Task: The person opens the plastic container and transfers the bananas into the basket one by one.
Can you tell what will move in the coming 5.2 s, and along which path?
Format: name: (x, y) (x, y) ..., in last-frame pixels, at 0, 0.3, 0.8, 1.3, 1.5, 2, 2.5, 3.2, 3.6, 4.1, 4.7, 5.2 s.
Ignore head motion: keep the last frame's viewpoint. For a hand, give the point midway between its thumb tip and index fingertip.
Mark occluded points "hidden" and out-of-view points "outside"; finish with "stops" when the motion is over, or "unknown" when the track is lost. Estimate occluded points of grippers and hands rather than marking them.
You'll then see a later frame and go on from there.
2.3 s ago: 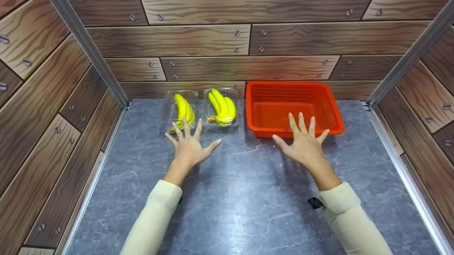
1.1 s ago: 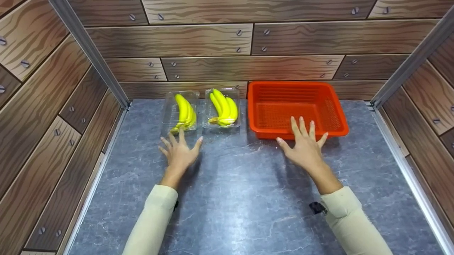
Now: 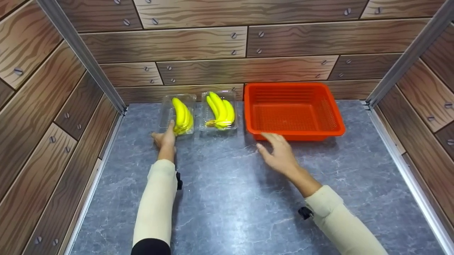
clear plastic clamshell container: (178, 115) (177, 116) (174, 124) (167, 130) (169, 135) (171, 143) (180, 151) (191, 153) (199, 154) (210, 155) (220, 157) (223, 158)
bunch of yellow bananas: (182, 117) (182, 118) (177, 125) (172, 134) (172, 139) (173, 147) (181, 155) (192, 157) (199, 158) (210, 159) (219, 161) (224, 162)
left hand: (171, 131) (169, 132) (157, 137) (150, 136) (150, 135) (153, 136) (164, 138) (175, 141) (181, 142) (191, 143) (200, 145) (204, 145)
right hand: (265, 142) (253, 145) (248, 147) (252, 146) (252, 146) (238, 149) (217, 148) (219, 149) (227, 150) (238, 151) (248, 153) (253, 154)

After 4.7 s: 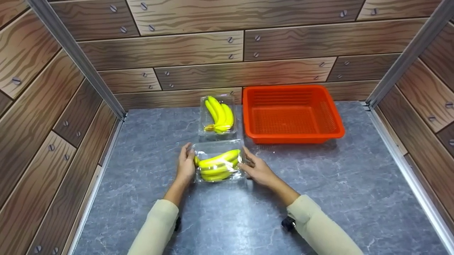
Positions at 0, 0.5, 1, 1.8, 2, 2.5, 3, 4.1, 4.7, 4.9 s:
left hand: (199, 150) (203, 150) (205, 151) (204, 151) (205, 153) (209, 158) (211, 168) stops

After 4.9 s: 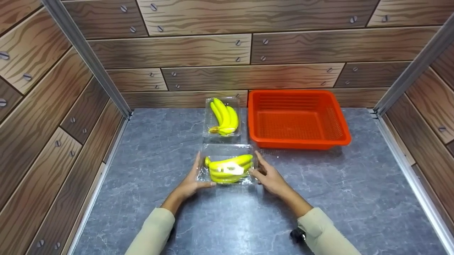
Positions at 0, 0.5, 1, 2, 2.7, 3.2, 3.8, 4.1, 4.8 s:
right hand: (259, 162) (256, 162) (249, 170) (249, 170) (241, 169) (226, 166) stops

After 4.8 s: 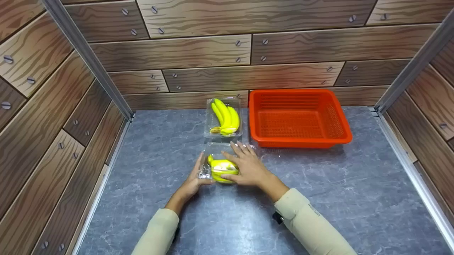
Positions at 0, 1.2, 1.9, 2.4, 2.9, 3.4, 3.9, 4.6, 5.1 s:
right hand: (228, 166) (243, 169) (243, 167) (243, 165) (243, 164) (242, 160) (246, 152) (247, 152) (255, 125)

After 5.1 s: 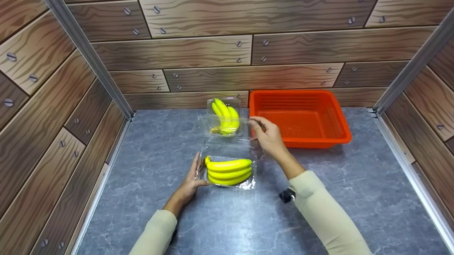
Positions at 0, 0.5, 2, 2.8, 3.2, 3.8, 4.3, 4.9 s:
right hand: (255, 124) (255, 114) (258, 119) (261, 128) (254, 146) (233, 168) stops

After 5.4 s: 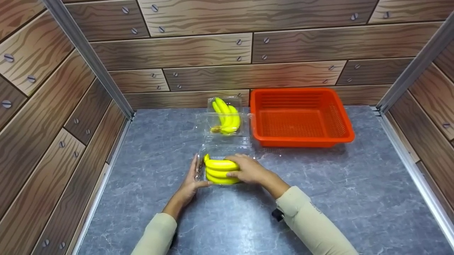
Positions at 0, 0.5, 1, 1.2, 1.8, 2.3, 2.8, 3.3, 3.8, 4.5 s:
bunch of yellow bananas: (227, 171) (227, 171) (228, 167) (231, 164) (243, 152) (258, 144) (276, 138) (297, 128) (308, 120) (311, 120)
right hand: (232, 169) (231, 169) (236, 166) (241, 165) (254, 155) (269, 147) (288, 141) (308, 132) (319, 119) (319, 119)

